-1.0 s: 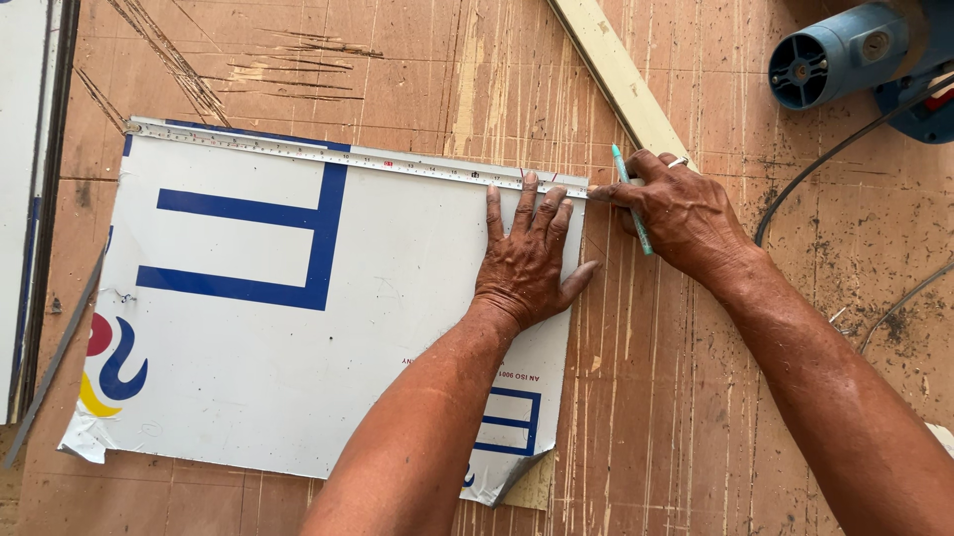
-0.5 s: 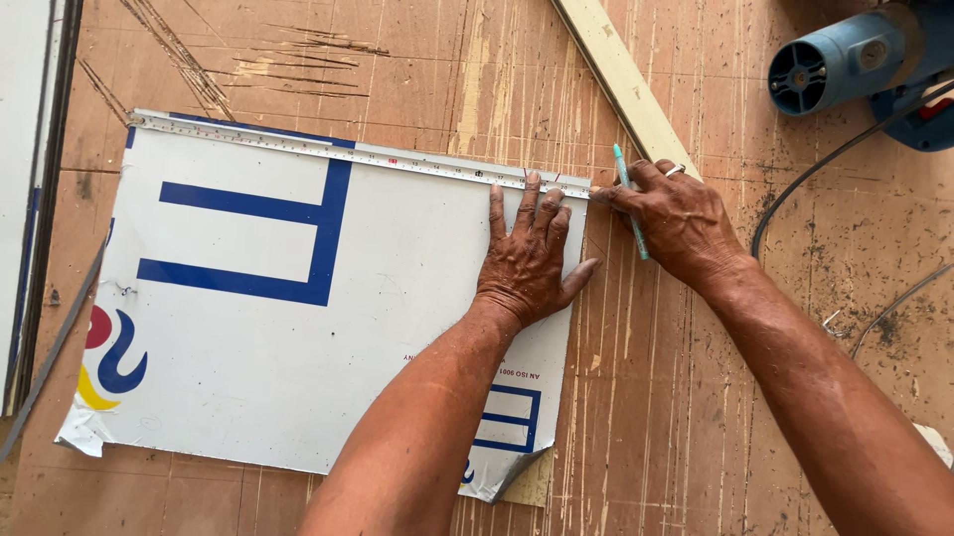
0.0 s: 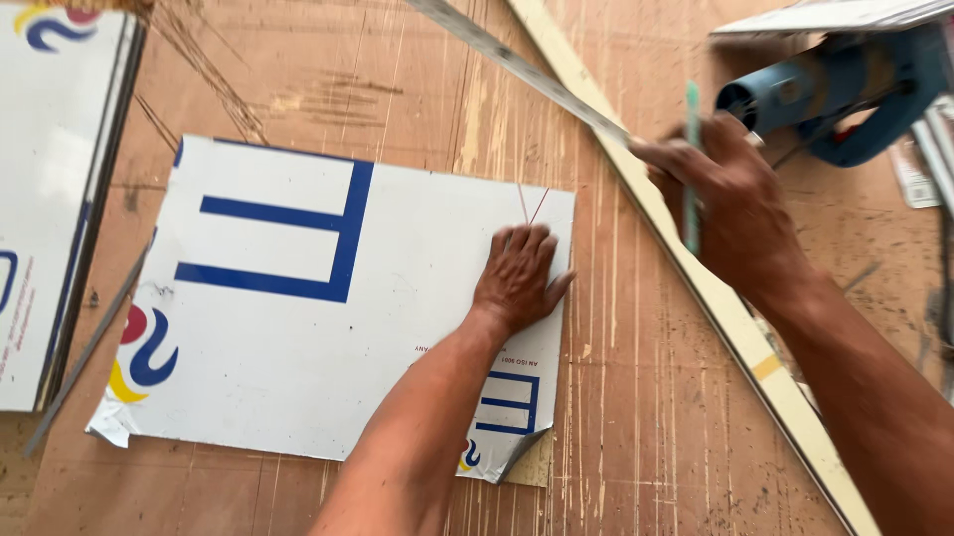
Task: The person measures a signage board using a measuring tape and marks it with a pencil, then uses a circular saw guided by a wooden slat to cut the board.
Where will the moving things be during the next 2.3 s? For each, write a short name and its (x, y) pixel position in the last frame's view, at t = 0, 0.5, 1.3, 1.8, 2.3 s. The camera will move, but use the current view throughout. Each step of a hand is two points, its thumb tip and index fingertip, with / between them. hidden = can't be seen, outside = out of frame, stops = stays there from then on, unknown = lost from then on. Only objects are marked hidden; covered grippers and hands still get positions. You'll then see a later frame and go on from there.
orange measuring tape: (544, 85) (774, 441) outside stops
teal pencil: (692, 167) (775, 407) (808, 367) (682, 388) (580, 485)
long pale wooden slat: (686, 250) (686, 250) (687, 172) (609, 270) (526, 356)
left hand: (567, 276)/(546, 244) (518, 355)/(500, 302) (496, 381)/(479, 317) (496, 380)/(485, 318) (508, 312)/(474, 261)
right hand: (648, 172)/(634, 153) (742, 403)/(738, 370) (769, 368)/(799, 340) (639, 404)/(674, 380) (527, 507)/(562, 447)

